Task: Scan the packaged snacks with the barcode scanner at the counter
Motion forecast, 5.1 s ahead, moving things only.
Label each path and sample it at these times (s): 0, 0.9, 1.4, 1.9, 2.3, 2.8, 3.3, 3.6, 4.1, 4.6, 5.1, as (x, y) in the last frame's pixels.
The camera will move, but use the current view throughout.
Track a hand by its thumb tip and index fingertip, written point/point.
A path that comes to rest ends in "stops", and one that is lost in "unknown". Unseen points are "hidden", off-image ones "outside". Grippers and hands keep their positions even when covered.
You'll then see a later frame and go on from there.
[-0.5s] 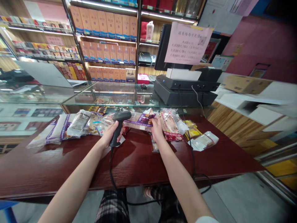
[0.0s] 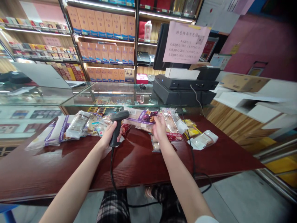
black handheld barcode scanner: (117, 124) (116, 123) (115, 123) (105, 120) (103, 119) (106, 119) (106, 119) (108, 120) (110, 122) (116, 126) (116, 126)
purple-trimmed snack bag: (141, 118) (166, 110) (163, 113) stops
red-trimmed snack bag: (125, 129) (125, 129) (125, 129) (125, 129) (120, 126) (123, 125) (134, 123) (134, 123) (145, 115) (143, 117) (142, 117)
left hand: (117, 121)/(120, 130) (115, 121)/(121, 126) (114, 120)/(119, 127) (104, 114)/(110, 121) (99, 114)/(107, 123) (105, 116)/(110, 122) (104, 116)/(110, 121) (107, 117)/(113, 120) (109, 120)/(116, 123) (114, 123)/(124, 125) (114, 123)/(123, 125)
right hand: (155, 116)/(157, 115) (167, 117)/(165, 118) (150, 124)/(144, 120) (127, 142)/(125, 134) (124, 144)/(123, 130) (131, 136)/(127, 131) (144, 119)/(142, 122) (140, 125)/(143, 122) (152, 121)/(156, 116) (150, 122)/(153, 117) (149, 123)/(152, 118)

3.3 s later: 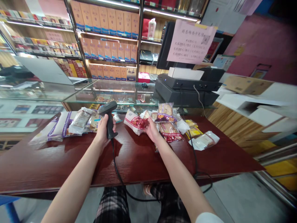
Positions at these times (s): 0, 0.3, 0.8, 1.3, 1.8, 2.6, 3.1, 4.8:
black handheld barcode scanner: (109, 116) (111, 117) (114, 119) (119, 123) (119, 123) (118, 122) (114, 119) hidden
red-trimmed snack bag: (136, 121) (137, 121) (147, 114) (145, 116) (144, 116) (147, 113) (147, 116) (153, 114)
left hand: (108, 113)/(113, 118) (110, 114)/(116, 118) (113, 117)/(119, 120) (118, 120)/(126, 123) (118, 120)/(126, 123) (118, 119)/(124, 124) (114, 116)/(119, 122) unknown
right hand: (147, 118)/(145, 120) (142, 123)/(145, 121) (155, 120)/(158, 115) (153, 121)/(156, 116) (151, 122)/(155, 117) (152, 122)/(155, 116) (142, 126)/(141, 118) (143, 128)/(140, 124)

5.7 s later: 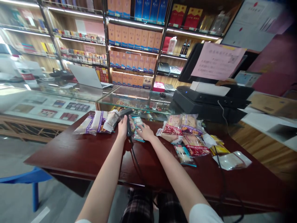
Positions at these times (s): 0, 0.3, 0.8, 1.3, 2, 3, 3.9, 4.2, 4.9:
black handheld barcode scanner: (128, 120) (127, 120) (131, 121) (133, 121) (135, 122) (142, 124) (147, 128) (145, 127) (140, 128)
small teal-edged snack packet: (138, 122) (138, 122) (139, 121) (144, 121) (155, 121) (166, 120) (164, 124) (167, 123) (183, 122)
left hand: (126, 114)/(129, 119) (126, 114)/(129, 120) (132, 115)/(133, 122) (134, 116)/(135, 122) (136, 117)/(137, 122) (143, 119)/(147, 122) (151, 126)/(151, 132) (147, 123)/(150, 130) (144, 123)/(145, 127)
right hand: (136, 130)/(137, 125) (136, 134)/(139, 128) (140, 126)/(140, 126) (149, 127)/(144, 120) (155, 120)/(152, 117) (168, 130)/(163, 126) (166, 131)/(161, 129) (170, 130)/(165, 126) (172, 127)/(178, 119)

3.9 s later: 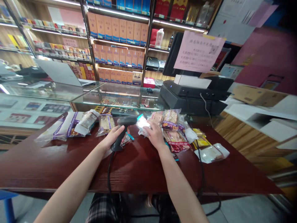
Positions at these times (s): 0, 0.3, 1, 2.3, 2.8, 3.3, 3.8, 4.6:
black handheld barcode scanner: (123, 129) (121, 128) (119, 128) (111, 122) (123, 128) (126, 131) (125, 131) (102, 118)
small teal-edged snack packet: (142, 122) (144, 121) (158, 118) (161, 118) stops
small teal-edged snack packet: (126, 139) (126, 139) (126, 139) (135, 130) (153, 119) (151, 121) (152, 118) (172, 115)
left hand: (125, 126)/(128, 132) (122, 123)/(128, 130) (123, 123)/(125, 126) (114, 119)/(116, 121) (123, 125)/(129, 128) (124, 127)/(133, 131) (124, 126)/(133, 131) (102, 116)/(104, 120)
right hand: (147, 129)/(142, 128) (150, 128)/(146, 124) (152, 125)/(158, 116) (138, 138)/(136, 129) (151, 126)/(156, 116) (150, 128)/(153, 116) (152, 125)/(157, 115) (167, 123)/(170, 117)

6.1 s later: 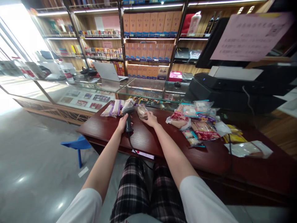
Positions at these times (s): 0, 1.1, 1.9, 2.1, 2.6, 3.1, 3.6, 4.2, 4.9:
black handheld barcode scanner: (129, 119) (130, 118) (132, 123) (133, 123) (130, 118) (130, 118) (124, 105) (128, 108) (127, 108)
purple-trimmed snack bag: (142, 112) (158, 111) (156, 112) (156, 113) (163, 100) (197, 102) stops
white-edged clear snack packet: (128, 107) (128, 107) (128, 107) (128, 107) (128, 107) (128, 107) (128, 107) (139, 107) (145, 106)
left hand: (129, 113)/(132, 117) (129, 114)/(134, 117) (133, 119)/(138, 123) (135, 119)/(138, 124) (129, 114)/(136, 117) (128, 113)/(135, 116) (122, 103)/(127, 106) (124, 105)/(131, 105) (123, 105)/(130, 106)
right hand: (142, 120)/(145, 115) (166, 112)/(163, 111) unknown

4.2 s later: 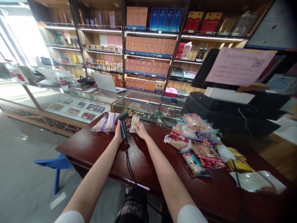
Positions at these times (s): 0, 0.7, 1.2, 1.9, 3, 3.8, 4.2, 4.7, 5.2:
black handheld barcode scanner: (123, 123) (122, 124) (128, 126) (135, 132) (134, 132) (133, 130) (128, 127) (126, 125) (115, 122)
white-edged clear snack packet: (135, 123) (142, 123) (152, 129) (152, 129) (151, 130) (152, 126) (165, 125) stops
left hand: (119, 120)/(126, 120) (118, 120)/(126, 121) (126, 122)/(133, 124) (136, 128)/(139, 131) (136, 128)/(140, 131) (134, 126)/(138, 130) (127, 123)/(131, 124) (125, 124)/(127, 125) (114, 121)/(114, 122)
right hand: (134, 129)/(133, 124) (136, 129)/(137, 127) (151, 134)/(154, 128) (153, 134)/(153, 127) (154, 135)/(153, 128) (158, 133)/(153, 128) (158, 133)/(158, 123) (151, 136)/(159, 130) (152, 137)/(156, 127)

